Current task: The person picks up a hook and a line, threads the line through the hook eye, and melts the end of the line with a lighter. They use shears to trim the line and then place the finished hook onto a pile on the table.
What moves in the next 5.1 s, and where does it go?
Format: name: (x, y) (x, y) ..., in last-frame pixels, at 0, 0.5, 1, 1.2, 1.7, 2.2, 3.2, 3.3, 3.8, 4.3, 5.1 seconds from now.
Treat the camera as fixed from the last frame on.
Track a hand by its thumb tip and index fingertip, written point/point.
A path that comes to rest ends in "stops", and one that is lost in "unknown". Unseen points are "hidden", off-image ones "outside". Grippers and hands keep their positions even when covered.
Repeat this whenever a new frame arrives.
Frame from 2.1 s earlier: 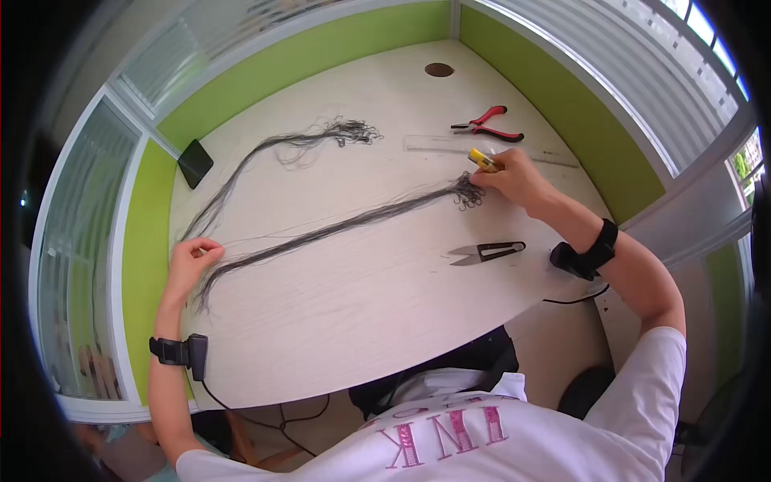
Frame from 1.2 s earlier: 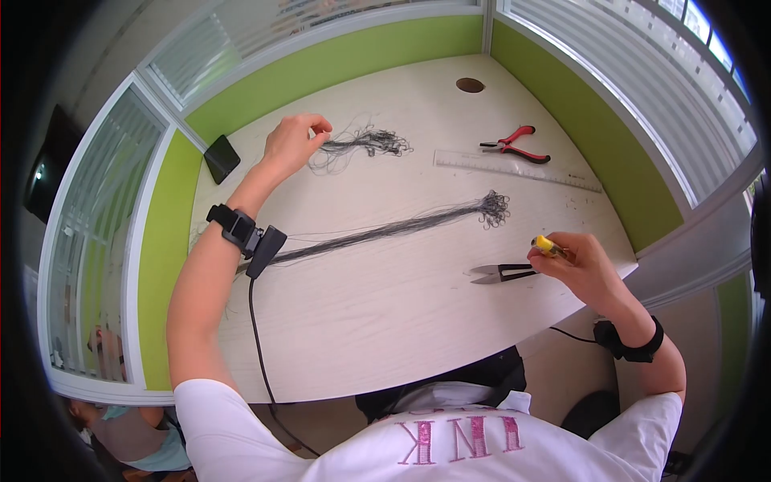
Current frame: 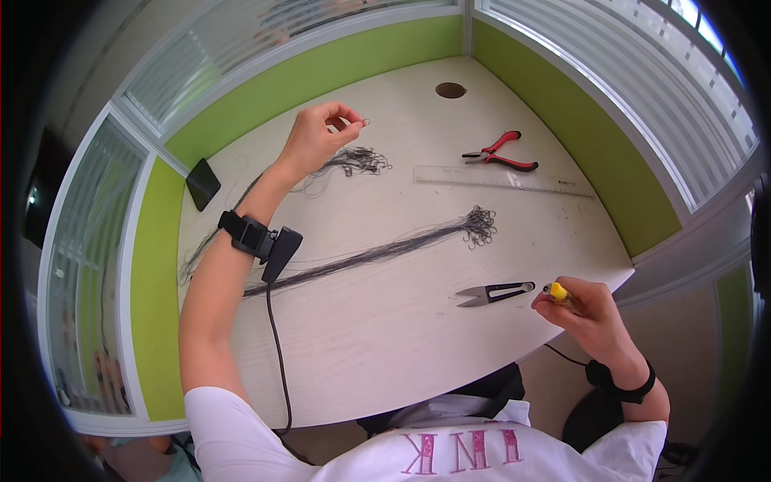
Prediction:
yellow lighter: (563, 295) (544, 285) (697, 288) (729, 328) (549, 359) (511, 337) (486, 319) (489, 316) (552, 255) (563, 270) (563, 270)
black-handled thread shears: (494, 293) (494, 293) (494, 293) (494, 293) (494, 293) (494, 293) (494, 293) (494, 293) (494, 293) (492, 303) (461, 318)
fishing hook with line: (365, 123) (498, 280) (669, 287) (687, 320) (493, 353) (463, 321) (443, 310) (443, 307) (438, 294) (435, 294) (429, 291)
left hand: (355, 126)/(354, 127) (485, 289)/(485, 283) (346, 187)/(341, 183) (288, 171)/(295, 170) (394, 346)/(396, 331) (453, 331)/(459, 327) (438, 320)/(444, 313) (436, 317)/(443, 310) (433, 305)/(441, 297) (433, 304)/(438, 299) (423, 304)/(429, 294)
right hand: (542, 305)/(545, 308) (510, 285)/(505, 274) (665, 285)/(663, 283) (711, 323)/(708, 318) (511, 349)/(507, 343) (482, 329)/(472, 323) (458, 314)/(457, 311) (462, 312)/(462, 309) (552, 260)/(559, 243) (504, 307)/(506, 292) (466, 314)/(451, 315)

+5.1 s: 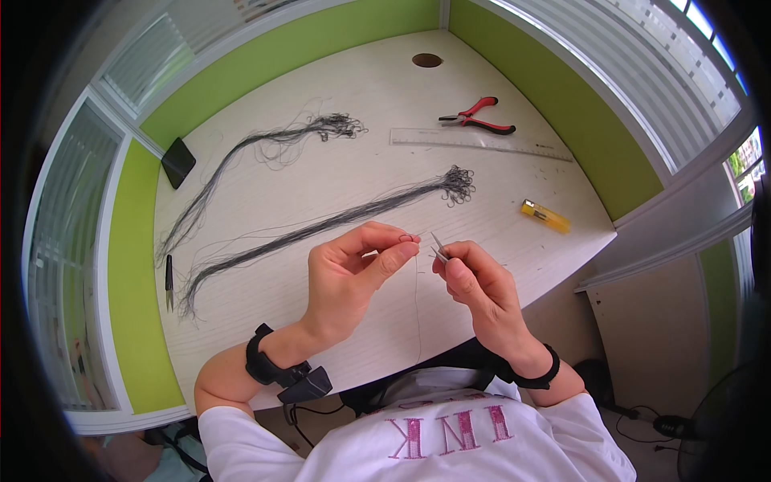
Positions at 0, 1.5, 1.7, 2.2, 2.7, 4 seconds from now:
black-handled thread shears: (447, 260) (443, 261) (441, 263) (439, 263) (434, 272) (438, 280)
fishing hook with line: (411, 239) (420, 236) (419, 239) (420, 237) (411, 250) (414, 259)
left hand: (405, 253)/(411, 242) (413, 255)/(417, 240) (413, 261)/(416, 245) (409, 262)/(409, 240) (419, 274)/(419, 245) (417, 271)/(420, 250)
right hand: (451, 262)/(434, 267) (452, 253)/(439, 289) (448, 256)/(434, 289) (447, 253)/(432, 290) (442, 264)/(432, 303) (446, 263)/(436, 308)

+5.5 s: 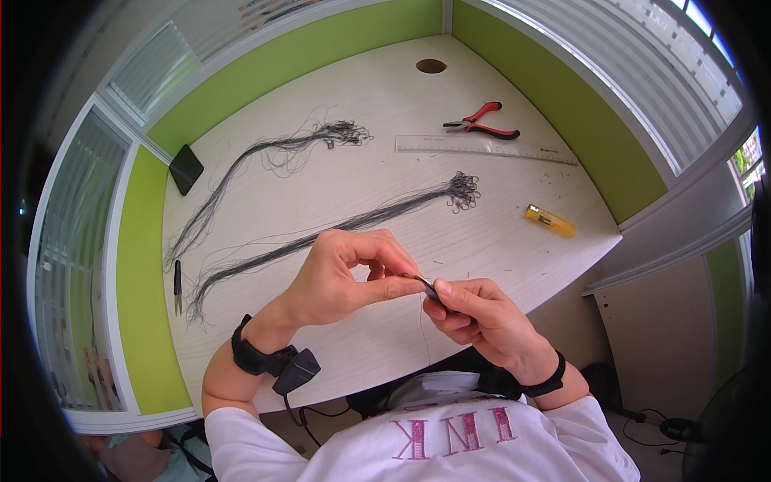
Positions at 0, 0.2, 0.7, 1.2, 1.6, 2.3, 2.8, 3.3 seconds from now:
black-handled thread shears: (438, 298) (437, 296) (437, 297) (438, 301) (446, 290) (502, 234) stops
fishing hook with line: (414, 276) (415, 277) (414, 277) (420, 285) (420, 288) (429, 283) (428, 285) (433, 278)
right hand: (443, 276)/(440, 321) (442, 280)/(440, 321) (443, 279)/(439, 322) (442, 284)/(441, 326) (453, 278)/(446, 319) (513, 246)/(513, 218) (442, 293)/(442, 284) (446, 287)/(453, 280)

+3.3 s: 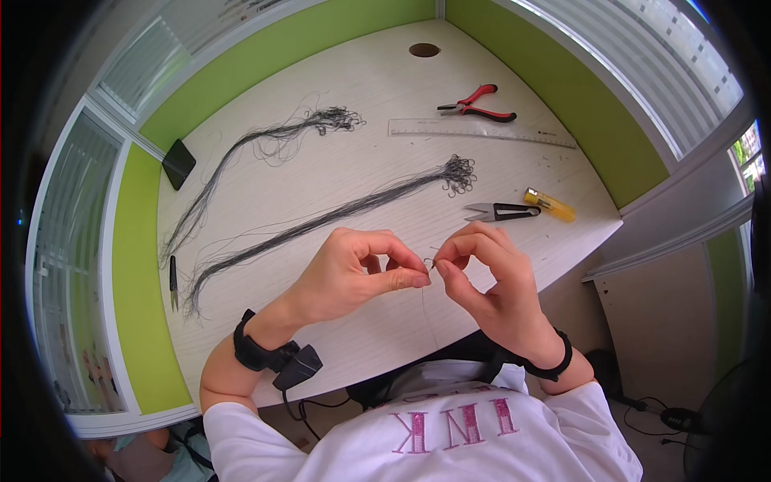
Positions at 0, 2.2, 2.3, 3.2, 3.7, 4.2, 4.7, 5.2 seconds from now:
yellow lighter: (549, 205) (549, 205) (549, 205) (563, 191) (448, 261) (441, 265) (450, 267) (451, 267)
fishing hook with line: (429, 264) (419, 256) (419, 256) (411, 249) (418, 264) stops
left hand: (416, 281)/(416, 276) (406, 266)/(407, 257) (404, 264)/(406, 257) (404, 253)/(399, 252) (409, 267)/(408, 266) stops

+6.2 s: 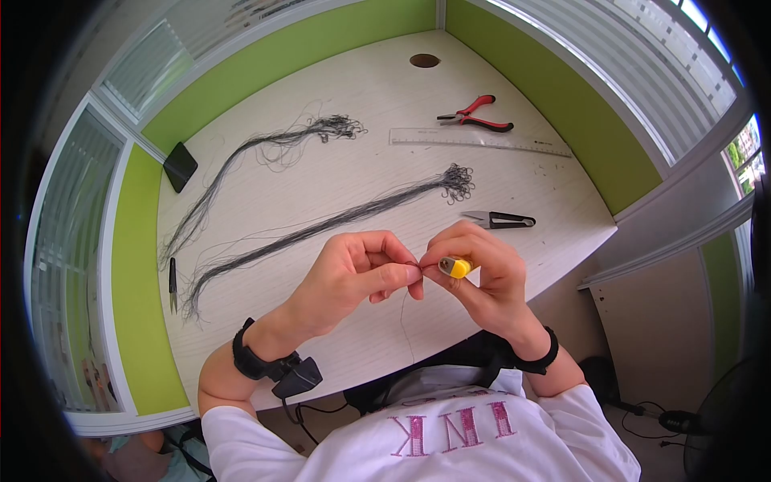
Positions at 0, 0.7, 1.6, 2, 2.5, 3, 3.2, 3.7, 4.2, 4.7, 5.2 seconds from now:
yellow lighter: (457, 268) (450, 275) (463, 243) (453, 265) (440, 264) (456, 249) (451, 264) (462, 239) (431, 283) (455, 280) (444, 274)
left hand: (414, 270)/(416, 271) (413, 271)/(413, 273) (404, 274)/(404, 268) (406, 259)/(401, 261) (407, 260)/(407, 263) (408, 259)/(409, 264) (408, 261)/(410, 265) (405, 268)/(406, 272) (404, 262)/(404, 270) (406, 269)/(403, 275) (408, 271)/(407, 276)
right hand: (435, 271)/(431, 259) (440, 273)/(432, 257) (437, 254)/(436, 250) (458, 231)/(455, 281) (447, 235)/(448, 284) (442, 246)/(430, 259) (425, 267)/(424, 246) (452, 245)/(448, 227) (435, 273)/(426, 249) (443, 271)/(445, 250) (436, 276)/(424, 260)

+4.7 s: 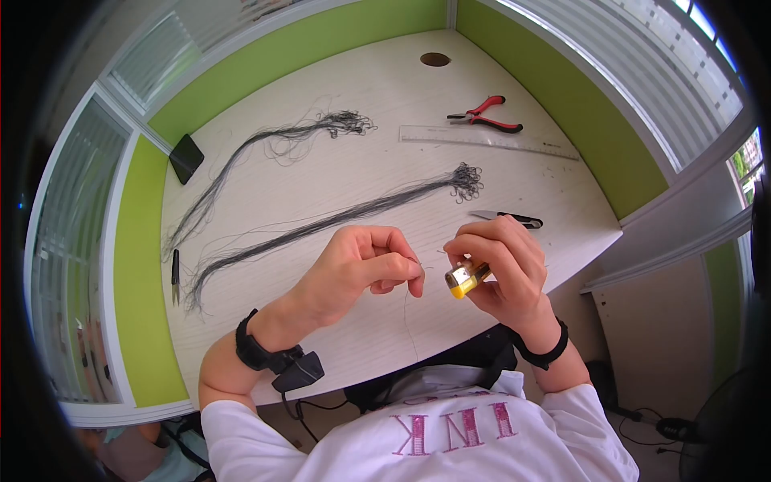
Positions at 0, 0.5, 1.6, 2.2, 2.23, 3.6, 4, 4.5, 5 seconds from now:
yellow lighter: (467, 278) (456, 272) (562, 193) stops
fishing hook with line: (420, 265) (421, 266) (430, 266) (438, 259) (441, 256) (432, 261) stops
left hand: (416, 266)/(412, 272) (418, 268)/(416, 273) (428, 274)/(424, 271) (429, 283)/(425, 273) (429, 282)/(426, 272) (424, 264)/(428, 260) (422, 261)/(426, 263) (422, 261)/(425, 265) (418, 255)/(423, 262)
right hand: (452, 269)/(456, 248) (444, 275)/(434, 257) (453, 265)/(450, 254) (445, 256)/(441, 254) (448, 251)/(442, 251) (456, 257)/(451, 253) (452, 262)/(451, 255) stops

